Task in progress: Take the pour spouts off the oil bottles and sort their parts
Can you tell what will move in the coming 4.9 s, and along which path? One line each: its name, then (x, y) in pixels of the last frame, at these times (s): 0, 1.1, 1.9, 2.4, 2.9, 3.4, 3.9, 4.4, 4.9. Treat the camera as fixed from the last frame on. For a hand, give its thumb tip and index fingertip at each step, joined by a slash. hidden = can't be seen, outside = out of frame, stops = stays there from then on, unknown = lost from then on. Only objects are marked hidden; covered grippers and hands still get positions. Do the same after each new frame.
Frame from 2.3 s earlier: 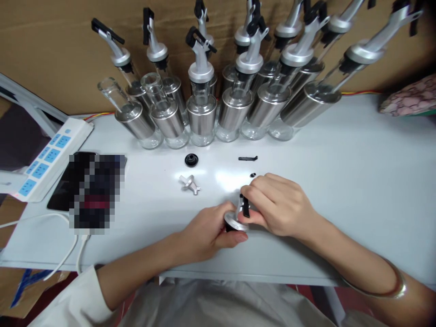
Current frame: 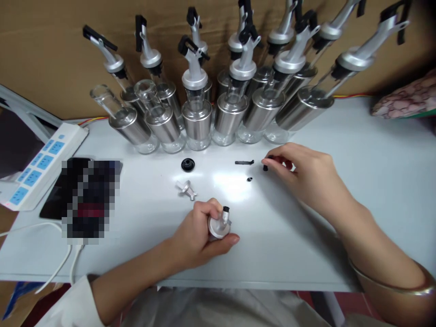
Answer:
silver spout body: (221, 224) (223, 224) (222, 222) (222, 220) (223, 220) (224, 211) (229, 208) (230, 209) (236, 215)
black spout lever: (245, 162) (250, 162) (259, 161) stops
black spout lever: (267, 165) (255, 167) (260, 164) (258, 166) (254, 161) stops
small black spout tip: (226, 209) (233, 218) (232, 219) (233, 214) (233, 214) (228, 196) (237, 191) (243, 196) (251, 200)
left hand: (237, 239)/(216, 220) (232, 229)/(233, 218) (231, 228)/(230, 217) (232, 228)/(225, 216) (233, 228)/(226, 216) (225, 223)/(224, 208) (229, 225)/(225, 205) (225, 227)/(229, 208) (234, 230)/(235, 205)
right hand: (265, 158)/(267, 164) (262, 165)/(256, 167) (268, 162)/(259, 161) (269, 162)/(260, 163) (265, 165)/(257, 167) (263, 165)/(256, 169) (258, 176)/(251, 176) (246, 197)/(236, 198) (249, 197)/(256, 214)

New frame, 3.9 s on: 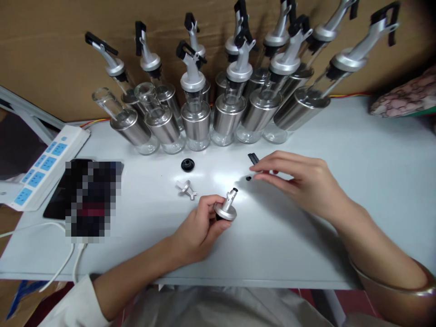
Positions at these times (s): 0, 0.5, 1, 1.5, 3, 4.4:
silver spout body: (228, 207) (229, 208) (234, 214) (232, 211) (231, 211) (230, 205)
small black spout tip: (249, 178) (249, 178) (249, 178) (249, 178) (261, 178) (263, 177)
small black spout tip: (235, 190) (241, 195) (249, 199) (253, 180) (266, 177) (268, 178)
black rubber stopper: (221, 216) (223, 217) (224, 217) hidden hidden (218, 205)
left hand: (228, 223)/(224, 204) (224, 225)/(228, 207) (233, 228)/(233, 204) (230, 224)/(230, 205) (231, 225)/(229, 204) (225, 210)/(221, 203)
right hand: (256, 175)/(249, 176) (244, 196)/(234, 197) (247, 196)/(254, 213) (255, 179)/(251, 180) (266, 176)/(258, 181) (232, 208)/(233, 207)

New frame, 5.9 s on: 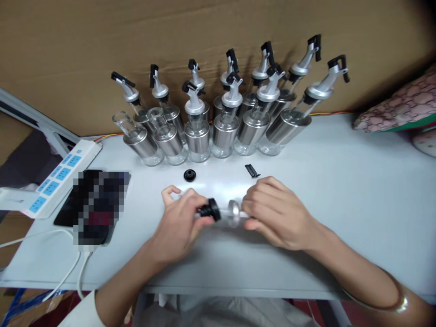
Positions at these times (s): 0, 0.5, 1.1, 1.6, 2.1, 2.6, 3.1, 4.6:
silver spout body: (189, 194) (189, 194) (189, 194) (192, 206) (197, 208) hidden hidden (182, 205)
silver spout body: (235, 213) (226, 200) (222, 202) (222, 201) (209, 206) (205, 201) (201, 200) (201, 202)
black rubber stopper: (210, 210) (169, 179) (179, 173) stops
glass and steel oil bottle: (198, 136) (198, 136) (198, 136) (198, 136) (198, 136) (198, 136) (198, 136) (233, 240)
silver spout body: (194, 103) (194, 103) (194, 103) (194, 103) (194, 103) (194, 103) (194, 103) (241, 181)
black spout lever: (190, 87) (190, 87) (190, 87) (190, 87) (190, 87) (190, 87) (190, 87) (246, 158)
left hand: (203, 214)/(201, 207) (168, 183)/(168, 175) (181, 184)/(184, 188) (191, 193)/(187, 204) (206, 212)/(208, 195) (200, 206)/(207, 195) (193, 201)/(202, 192) (231, 268)/(206, 209)
right hand: (249, 222)/(245, 215) (237, 203)/(227, 199) (231, 207)/(227, 207) (230, 210)/(222, 210) (228, 221)/(215, 211) (227, 225)/(209, 210) (225, 165)/(209, 149) (222, 180)/(223, 166)

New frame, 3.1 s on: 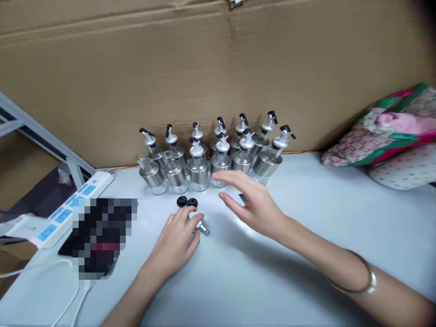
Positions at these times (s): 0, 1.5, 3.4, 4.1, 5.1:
glass and steel oil bottle: (198, 171) (231, 260) (234, 257) (234, 263) (198, 175)
silver spout body: (197, 148) (233, 206) (239, 200) (260, 217) hidden
black spout lever: (195, 141) (235, 189) (239, 183) (254, 214) (202, 161)
left hand: (196, 228)/(203, 219) (234, 302)/(208, 234) unknown
right hand: (221, 194)/(210, 182) (219, 204)/(220, 195) (230, 183)/(232, 201) (233, 221)/(240, 223) (207, 162)/(198, 157)

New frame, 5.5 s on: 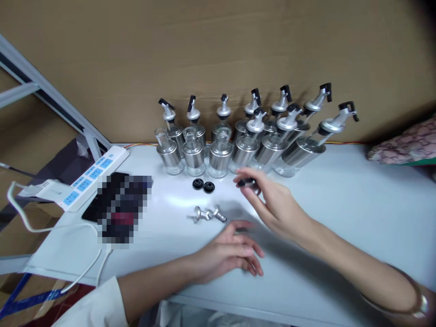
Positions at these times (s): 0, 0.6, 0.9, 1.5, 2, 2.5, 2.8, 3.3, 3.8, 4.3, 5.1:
silver spout body: hidden (249, 223) (249, 228) (242, 235) (245, 243) (245, 243) (245, 241) (248, 242) stops
black spout lever: (245, 183) (252, 208) (253, 214) (254, 231) (256, 236) (255, 235) (254, 230) (255, 228) (278, 191) (283, 187) (272, 189)
left hand: (255, 252)/(253, 229) (241, 224)/(245, 233) (245, 231)/(250, 240) (253, 236)/(244, 260) (254, 240)/(240, 272) (251, 241)/(236, 271) (252, 239)/(236, 268) (257, 241)/(242, 270) (260, 237)/(242, 261) (261, 238)/(243, 260) (261, 238)/(243, 257)
right hand: (244, 187)/(234, 173) (253, 222)/(239, 203) (250, 225)/(240, 207) (248, 249)/(241, 221) (256, 253)/(252, 229) (254, 250)/(250, 230) (252, 245)/(249, 229) (256, 235)/(254, 233) (281, 194)/(272, 192) (287, 184)/(277, 179) (275, 195)/(271, 193)

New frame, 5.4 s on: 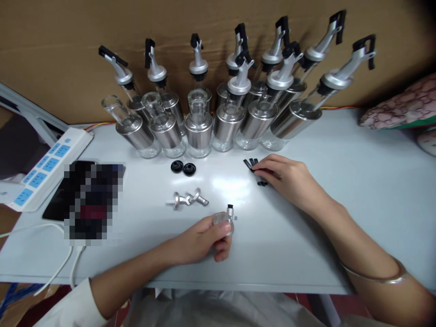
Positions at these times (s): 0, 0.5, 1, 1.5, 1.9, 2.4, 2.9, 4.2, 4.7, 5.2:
silver spout body: (225, 221) (224, 222) (226, 219) (221, 226) (223, 230) (228, 233) (227, 231) (227, 230) (227, 230) (226, 227)
small black spout tip: (230, 206) (230, 207) (227, 202) (230, 207) (236, 215) (255, 198) (272, 175) (257, 185) stops
left hand: (236, 222)/(221, 245) (236, 222)/(221, 244) (228, 213)/(220, 243) (224, 212)/(216, 241) (225, 215)/(215, 245) (233, 220)/(222, 248) (231, 219)/(218, 247) (231, 220)/(219, 246) (231, 219)/(220, 248) (227, 215)/(218, 244)
right hand: (257, 169)/(252, 172) (255, 168)/(252, 170) (256, 168)/(249, 165) (232, 213)/(225, 213) (237, 219)/(234, 226) (254, 192)/(263, 211) (267, 176)/(275, 180) (260, 184)/(251, 188) (253, 189)/(250, 192) (253, 190)/(250, 185)

